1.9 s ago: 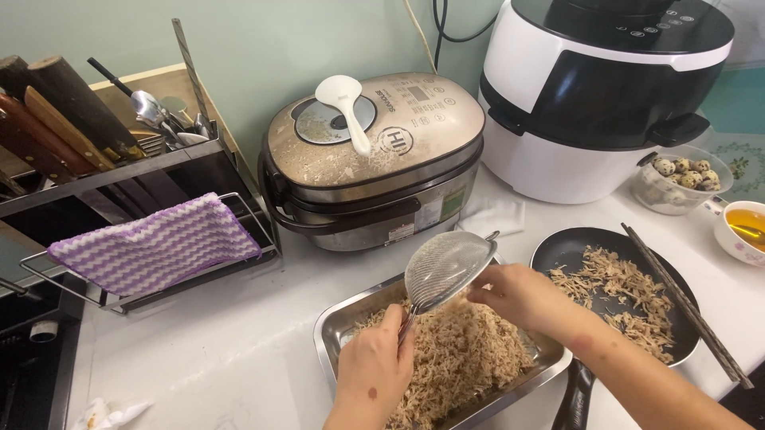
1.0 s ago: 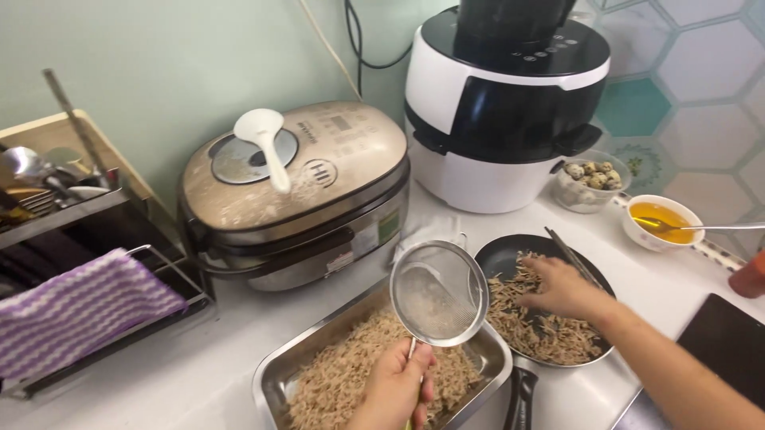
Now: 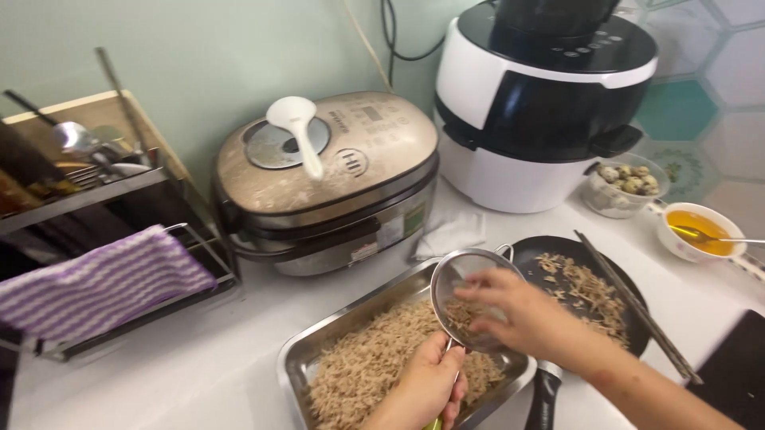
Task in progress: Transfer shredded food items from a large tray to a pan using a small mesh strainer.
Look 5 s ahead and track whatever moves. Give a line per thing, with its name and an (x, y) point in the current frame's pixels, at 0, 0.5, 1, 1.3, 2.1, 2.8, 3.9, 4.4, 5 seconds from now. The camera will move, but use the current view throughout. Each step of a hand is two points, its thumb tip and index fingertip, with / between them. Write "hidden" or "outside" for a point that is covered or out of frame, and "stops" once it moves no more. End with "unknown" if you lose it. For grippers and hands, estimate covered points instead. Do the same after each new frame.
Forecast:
small mesh strainer with green handle: (461, 301) (399, 289) (405, 297) (401, 305) (402, 299) (402, 292) (411, 297) stops
handful of shredded meat: (466, 318) (404, 316) (405, 332) (411, 309) (409, 313) (393, 295) (413, 330) (409, 321) (406, 323)
left hand: (461, 350)/(471, 348) (398, 343)/(408, 338) (408, 355)/(416, 351) (401, 354)/(411, 350) (400, 346)/(410, 341) (398, 347)/(405, 343) (410, 357)/(420, 345) (410, 356)/(418, 343) (418, 363)/(425, 353)
right hand: (474, 326)/(452, 296) (416, 322)/(403, 318) (406, 332)/(400, 331) (429, 313)/(414, 309) (429, 324)/(423, 320) (409, 332)/(390, 323) (412, 336)/(403, 331) (424, 334)/(410, 332) (415, 325)/(415, 327)

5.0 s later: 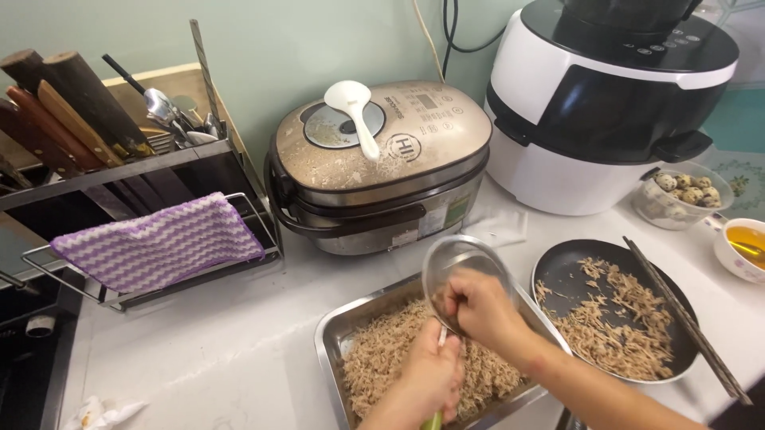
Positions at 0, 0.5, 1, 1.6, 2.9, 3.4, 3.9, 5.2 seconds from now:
handful of shredded meat: (447, 301) (446, 303) (459, 297) (472, 305) (453, 305) (459, 303) (447, 297) (456, 297)
left hand: (458, 340)/(464, 332) (463, 346)/(465, 327) (466, 340)/(475, 333) (463, 346)/(459, 326) (444, 336)/(451, 339) (451, 342)/(461, 340) (443, 332)/(452, 328) (449, 331)/(455, 322)
right hand: (456, 304)/(456, 306) (456, 302)/(456, 304) (464, 283)/(460, 286) (479, 289)/(478, 293) (465, 293)/(447, 275) (470, 305)/(461, 302) (467, 310)/(467, 311) (476, 296)/(475, 298)

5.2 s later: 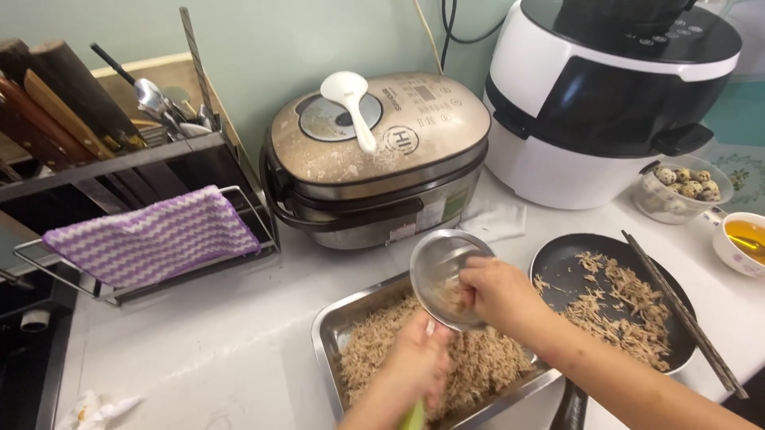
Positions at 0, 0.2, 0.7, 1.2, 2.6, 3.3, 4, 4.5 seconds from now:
left hand: (446, 329)/(452, 320) (449, 328)/(454, 325) (453, 323)/(456, 322) (453, 335)/(461, 331) (445, 335)/(454, 333) (458, 338)/(462, 331) (464, 344)/(469, 336) (453, 329)/(462, 329)
right hand: (473, 294)/(471, 296) (452, 309)/(456, 310) (452, 299)/(448, 299) (453, 306)/(455, 310) (466, 298)/(465, 297) (456, 293)/(456, 295) (469, 281)/(467, 275) (459, 288)/(442, 273)

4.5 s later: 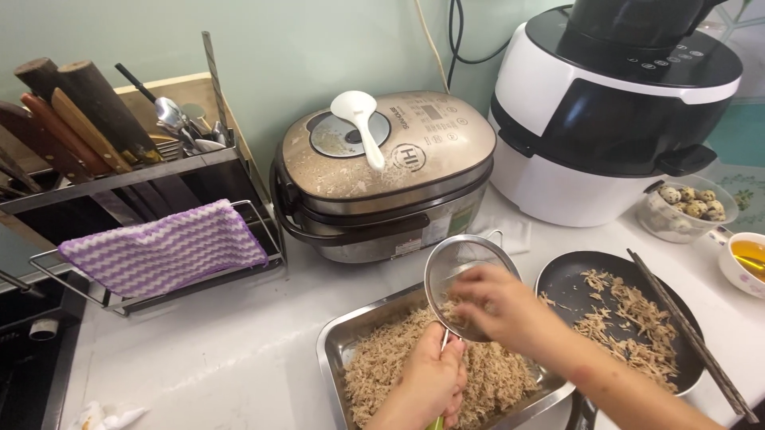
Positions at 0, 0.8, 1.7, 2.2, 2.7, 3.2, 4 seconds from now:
small mesh strainer with green handle: (460, 287) (463, 310) (464, 310) (471, 302) (469, 305) (467, 310) (458, 294)
handful of shredded meat: (454, 311) (471, 320) (471, 326) (471, 306) (461, 307) (472, 322) (452, 308)
left hand: (460, 344)/(469, 345) (471, 361)/(472, 360) (466, 359)/(470, 358) (468, 355)/(474, 348) (474, 357)/(479, 354) (474, 362)/(479, 358) (458, 352)/(464, 352)
right hand: (466, 303)/(450, 288) (473, 300)/(473, 299) (483, 302)/(481, 305) (482, 288)/(475, 281) (465, 294)/(461, 289) (479, 298)/(474, 296) (462, 328)/(447, 308)

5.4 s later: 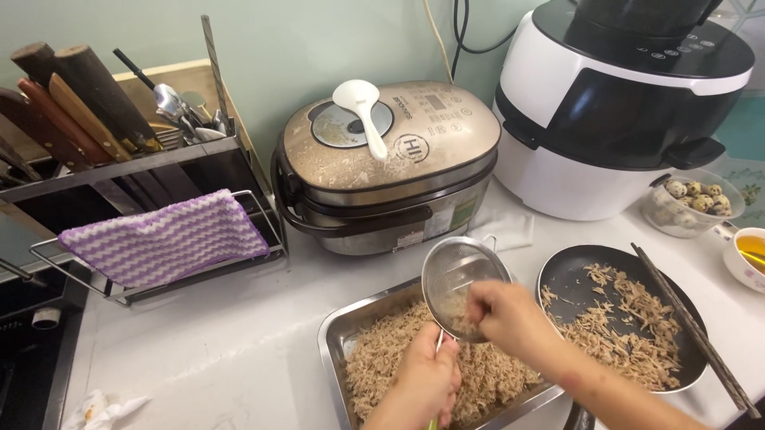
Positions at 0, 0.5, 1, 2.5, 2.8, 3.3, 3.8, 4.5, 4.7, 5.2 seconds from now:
small mesh strainer with green handle: (459, 290) (465, 292) (467, 302) (471, 302) (461, 288) (459, 287) (467, 293) (473, 295) (464, 280) (462, 278)
handful of shredded meat: (465, 315) (470, 313) (468, 307) (473, 307) (451, 308) (451, 309) (458, 315) (472, 291) (461, 293) (456, 290)
left hand: (453, 344)/(461, 336) (461, 348)/(466, 351) (466, 353)/(476, 344) (472, 353)/(478, 355) (462, 348)/(469, 347) (461, 348)/(464, 335) (466, 353)/(474, 345) (477, 349)/(481, 343) (455, 332)/(463, 327) (452, 332)/(457, 331)
right hand: (482, 314)/(479, 312) (481, 312)/(469, 302) (485, 295)/(482, 292) (482, 298)/(474, 297) (462, 317)/(464, 316) (454, 319)/(461, 320) (466, 310)/(462, 311) (482, 282)/(476, 283) (482, 308)/(479, 310) (476, 309)/(473, 310)

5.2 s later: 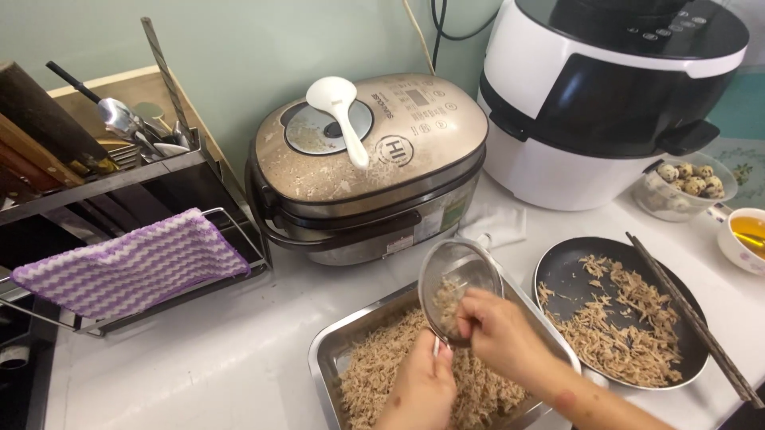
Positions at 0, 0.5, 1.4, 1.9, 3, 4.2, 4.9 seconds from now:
small mesh strainer with green handle: (457, 291) (459, 292) (456, 287) (507, 310) (471, 313) (462, 308) (448, 302)
handful of shredded meat: hidden hidden hidden (571, 332) (470, 321) (470, 326) (449, 311)
left hand: (449, 352)/(455, 349) (439, 347)/(434, 351) (433, 348)/(421, 345) (490, 366)/(489, 372) (470, 364)/(478, 370) (464, 362)/(471, 375) (445, 358)/(455, 362)
right hand: (473, 325)/(471, 326) (488, 305)/(453, 286) (497, 356)/(487, 339) (584, 344)/(565, 330) (487, 342)/(481, 335) (469, 306)/(450, 301) (474, 325)/(463, 319)

